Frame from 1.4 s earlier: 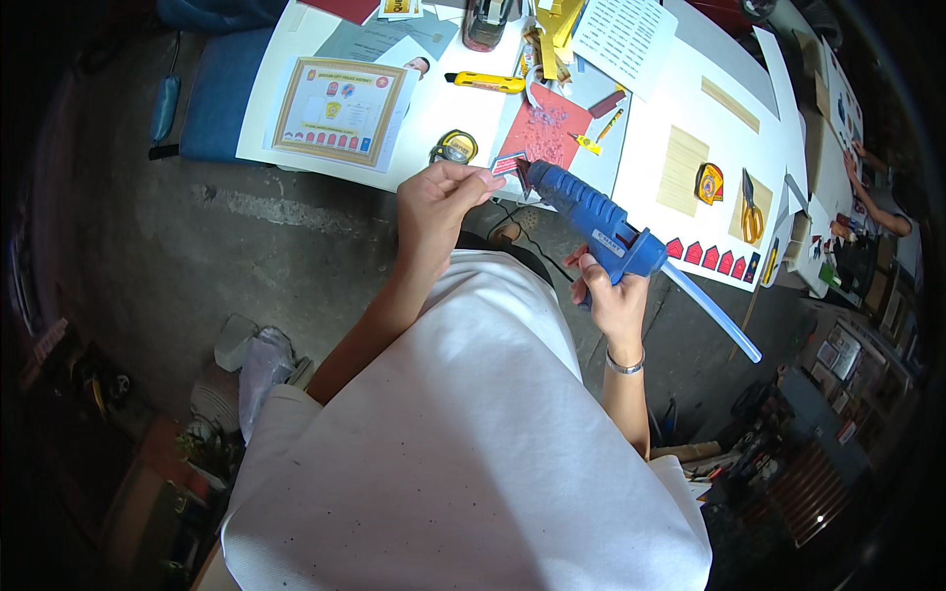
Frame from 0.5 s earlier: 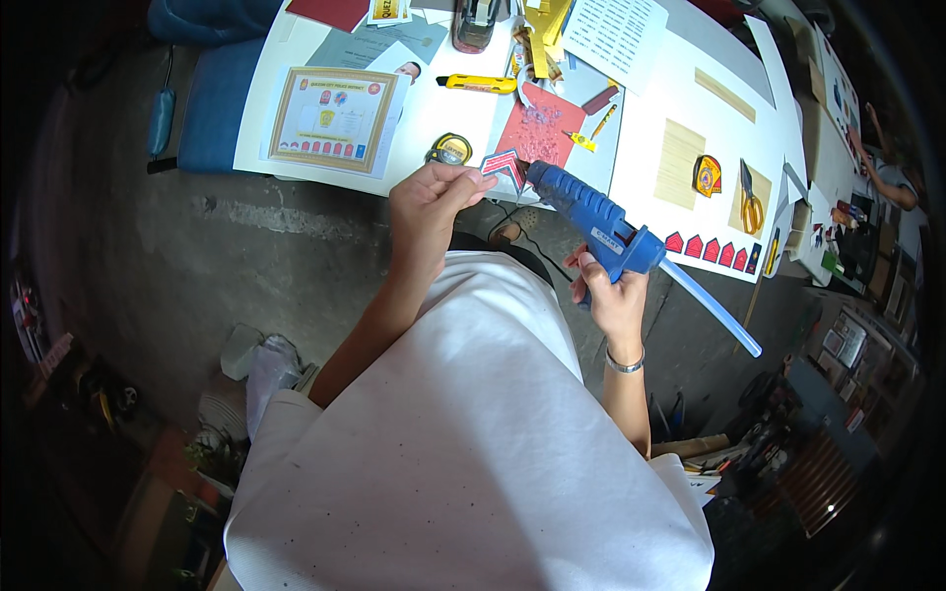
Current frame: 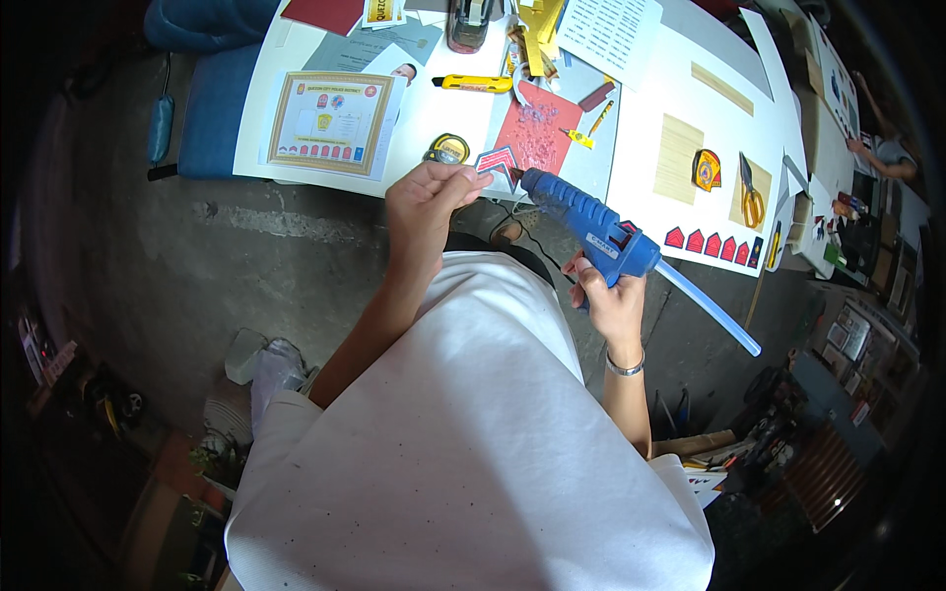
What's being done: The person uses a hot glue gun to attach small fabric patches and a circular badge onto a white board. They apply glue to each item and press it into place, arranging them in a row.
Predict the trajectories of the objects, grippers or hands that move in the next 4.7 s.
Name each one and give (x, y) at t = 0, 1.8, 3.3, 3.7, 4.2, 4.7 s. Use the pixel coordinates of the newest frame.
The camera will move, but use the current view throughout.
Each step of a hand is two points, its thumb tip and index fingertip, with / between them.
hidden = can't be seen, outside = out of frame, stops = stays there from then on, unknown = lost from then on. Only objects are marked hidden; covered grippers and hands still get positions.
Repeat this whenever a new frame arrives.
blue hot glue gun: (597, 229) (570, 179) stops
two-stripe red chevron patch: (500, 160) (464, 124) (696, 346) (690, 307) (683, 288) (655, 235)
left hand: (467, 170)/(470, 173) (410, 156)/(421, 153) (670, 366)/(675, 368) (677, 328)/(681, 325) (667, 283)/(666, 278) (644, 239)/(637, 235)
right hand: (581, 261)/(582, 246) (547, 193)/(555, 190) (687, 363)/(687, 362) (689, 327)/(687, 329) (689, 306)/(690, 307) (667, 242)/(664, 240)

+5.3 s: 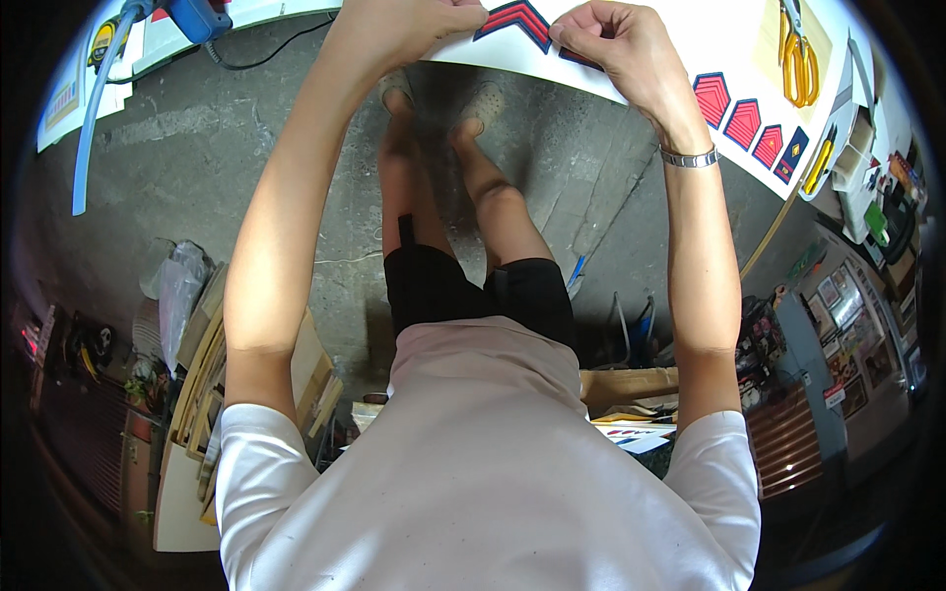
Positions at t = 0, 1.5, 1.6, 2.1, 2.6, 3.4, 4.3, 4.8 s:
left hand: (479, 18)/(462, 27) (473, 12)/(455, 21) (474, 12)/(456, 21) outside (448, 81)/(444, 21) (527, 104)/(532, 36) (493, 108)/(492, 30) (514, 98)/(506, 21)
right hand: (565, 36)/(571, 46) (562, 32)/(568, 45) (563, 33)/(569, 47) (618, 48)/(624, 60) (556, 181)/(564, 189) (542, 95)/(538, 48) (535, 73)/(530, 27) (524, 60)/(516, 13)

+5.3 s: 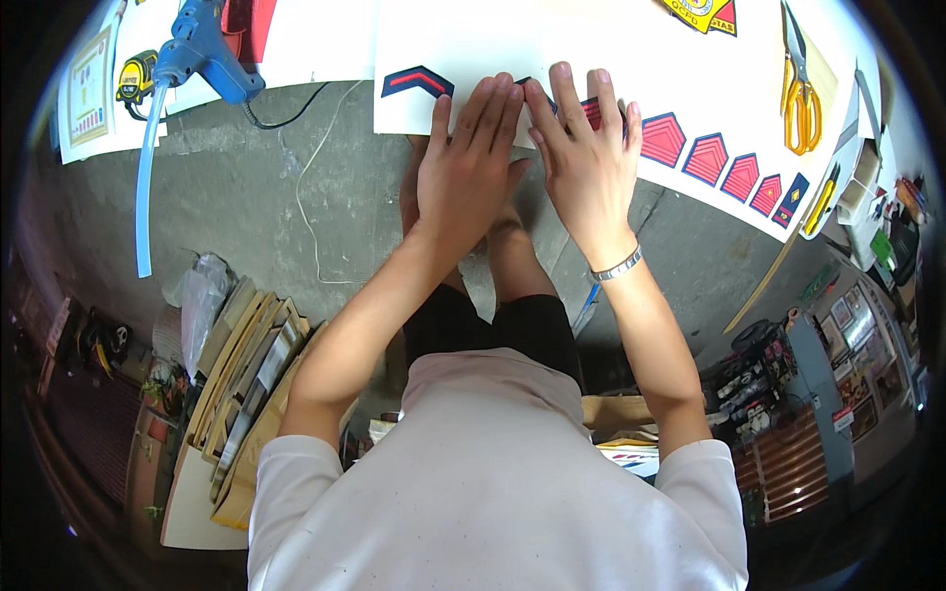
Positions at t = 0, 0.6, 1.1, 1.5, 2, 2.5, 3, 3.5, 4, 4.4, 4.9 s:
left hand: (525, 160)/(515, 94) (532, 163)/(516, 94) (486, 161)/(502, 95) (477, 147)/(497, 92) (500, 166)/(498, 86) (527, 175)/(541, 102) (527, 171)/(541, 104) stops
right hand: (539, 132)/(529, 87) (556, 148)/(544, 106) (548, 155)/(544, 114) (549, 149)/(544, 109) (556, 151)/(572, 105) (554, 146)/(572, 100) (559, 139)/(571, 110) (568, 141)/(574, 107) (574, 123)/(578, 114) (572, 103)/(579, 102) (572, 106)/(583, 99)

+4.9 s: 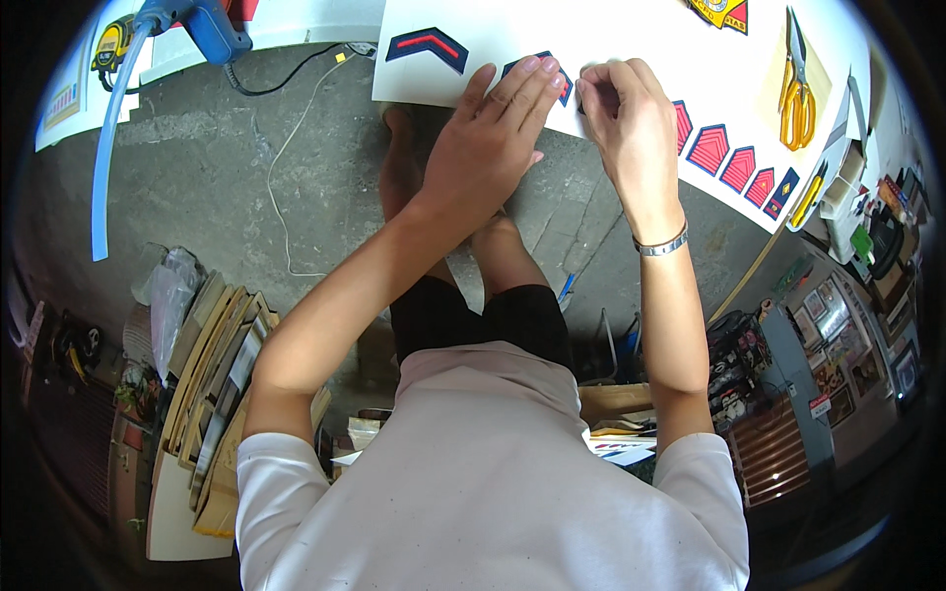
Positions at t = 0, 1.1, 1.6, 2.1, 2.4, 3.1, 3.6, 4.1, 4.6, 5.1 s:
left hand: (532, 157)/(556, 86) (532, 156)/(557, 84) (533, 154)/(556, 83) (534, 151)/(559, 81) (537, 148)/(560, 79) (537, 148)/(560, 81) (537, 148)/(561, 79) (539, 153)/(561, 80) (483, 136)/(504, 66) (488, 121)/(520, 65)
right hand: (583, 86)/(595, 80) (586, 135)/(581, 91) (584, 111)/(592, 93) (584, 82)/(590, 77) (587, 86)/(593, 84) (583, 80)/(596, 81) (583, 93)/(589, 85) (581, 230)/(584, 239) (569, 204)/(583, 163) (547, 127)/(551, 78)

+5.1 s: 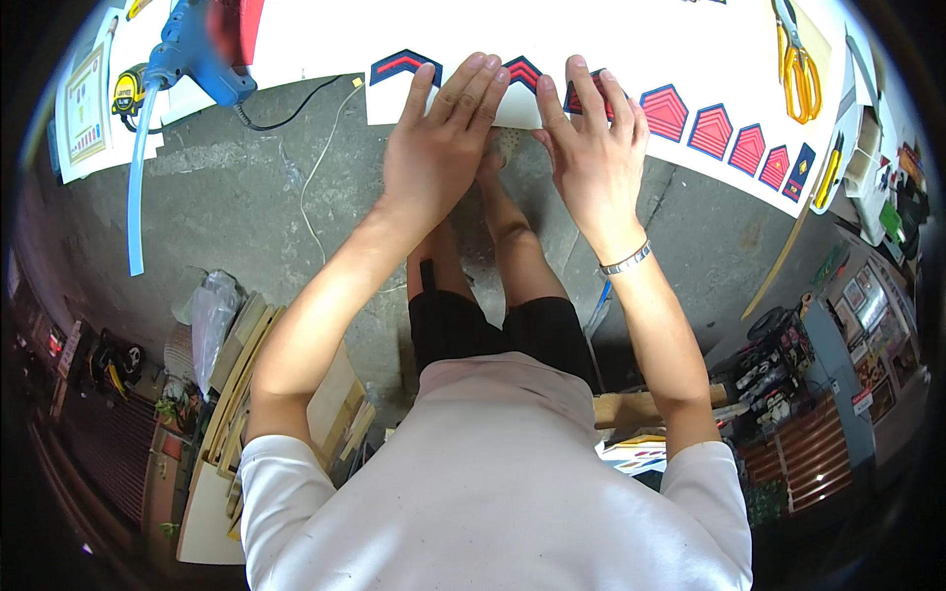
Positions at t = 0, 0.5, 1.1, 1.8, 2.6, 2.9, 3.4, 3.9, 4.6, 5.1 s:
left hand: (487, 132)/(505, 74) (477, 151)/(484, 69) (412, 163)/(394, 115) (486, 81)/(472, 80) (476, 168)/(462, 142) (480, 146)/(508, 84) (473, 149)/(506, 75) (473, 146)/(503, 72) (466, 153)/(486, 65) (455, 156)/(480, 70)
right hand: (543, 131)/(537, 83) (535, 142)/(547, 76) (584, 170)/(614, 127) (526, 128)/(535, 80) (511, 147)/(541, 105) (515, 144)/(545, 104) (497, 117)/(523, 73) (501, 116)/(522, 70) (500, 106)/(512, 60) (483, 118)/(495, 68)

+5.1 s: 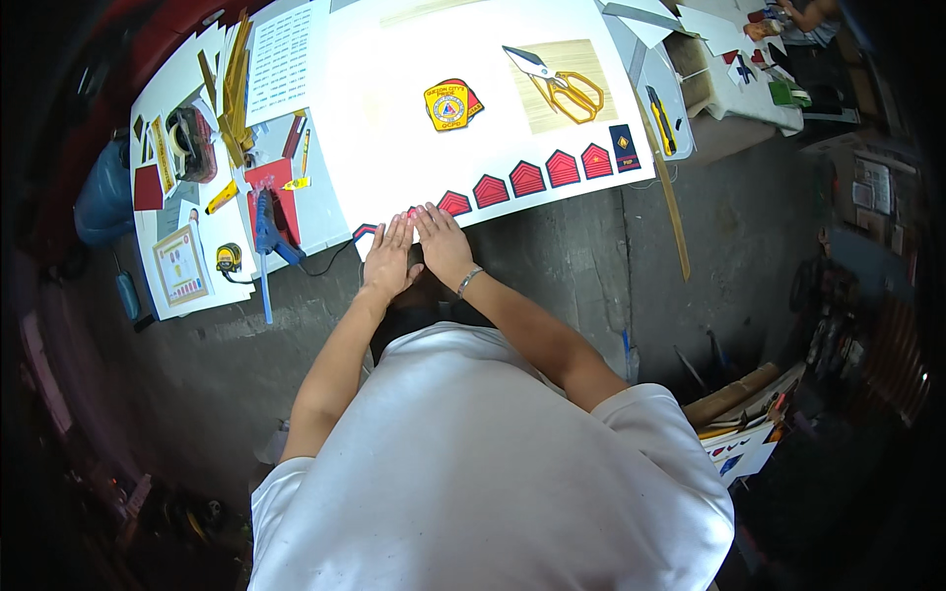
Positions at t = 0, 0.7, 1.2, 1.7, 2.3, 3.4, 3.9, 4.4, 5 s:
blue hot glue gun: (269, 229) (269, 229) (269, 229) (269, 229) (269, 229) (275, 238) (206, 284) (149, 316) (149, 317)
single-stripe red chevron patch: (364, 230) (364, 230) (364, 230) (398, 224) (209, 371) (186, 305) (176, 288) (159, 279) (153, 283)
left hand: (418, 268)/(408, 217) (424, 275)/(407, 234) (367, 320)/(361, 318) (306, 355)/(309, 345) (236, 352)/(218, 338) (189, 303)/(193, 301) (184, 287)/(189, 287) (176, 281)/(175, 281) (173, 283)/(171, 282)
right hand: (422, 242)/(417, 213) (415, 240)/(408, 213) (411, 234)/(406, 216) (417, 222)/(422, 219) (223, 335)/(223, 321) (304, 245)/(321, 242) (259, 290)/(266, 284) (209, 326)/(211, 306) (209, 329)/(213, 313)

